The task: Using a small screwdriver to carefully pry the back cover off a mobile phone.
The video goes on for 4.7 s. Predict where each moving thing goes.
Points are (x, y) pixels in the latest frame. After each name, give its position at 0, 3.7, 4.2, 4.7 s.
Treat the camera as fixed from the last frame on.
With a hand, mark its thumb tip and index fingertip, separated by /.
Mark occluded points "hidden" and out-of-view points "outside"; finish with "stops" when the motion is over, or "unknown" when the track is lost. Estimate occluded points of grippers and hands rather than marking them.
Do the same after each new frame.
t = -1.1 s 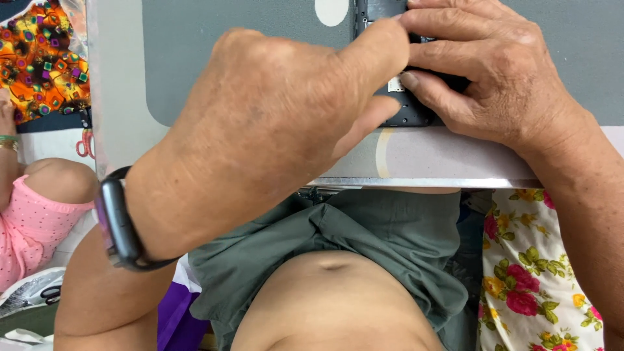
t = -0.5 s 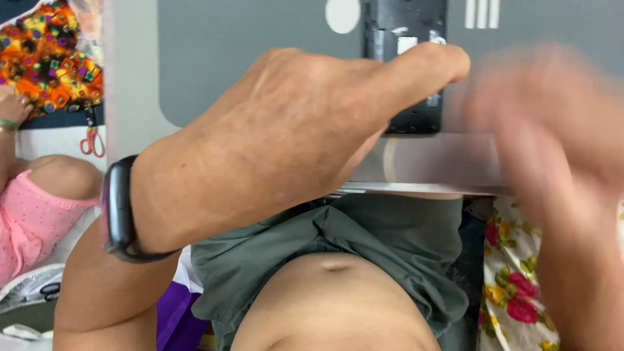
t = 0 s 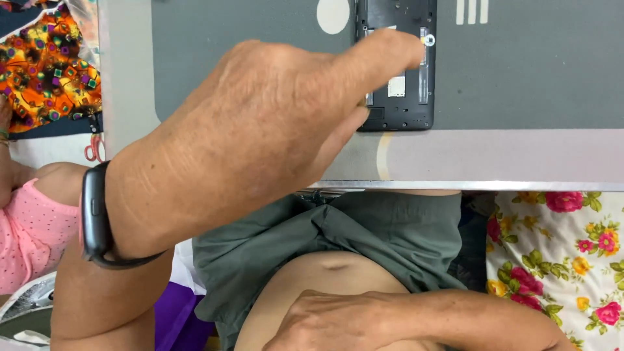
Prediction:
left hand: (322, 89)/(392, 63) (364, 98)/(405, 72) (354, 107)/(421, 82) (373, 99)/(398, 63)

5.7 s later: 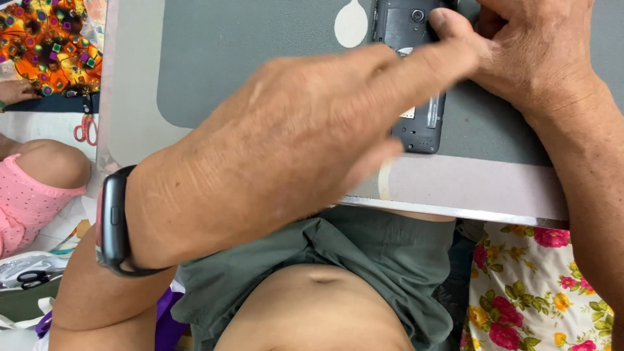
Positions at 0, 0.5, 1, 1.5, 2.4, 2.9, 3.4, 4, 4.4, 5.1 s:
left hand: (381, 135)/(452, 74) (320, 162)/(440, 146) (350, 139)/(445, 125) (345, 150)/(451, 142) (350, 139)/(460, 124) (387, 150)/(461, 119) (386, 119)/(464, 104) (373, 128)/(432, 115) (368, 131)/(455, 104) (381, 125)/(381, 128)
right hand: (446, 14)/(498, 42) (444, 15)/(489, 44) (446, 11)/(494, 45) (444, 11)/(499, 49) (449, 8)/(495, 40) (449, 7)/(494, 39) (446, 13)/(495, 45) (448, 9)/(499, 45) (449, 7)/(495, 40) (451, 6)/outside

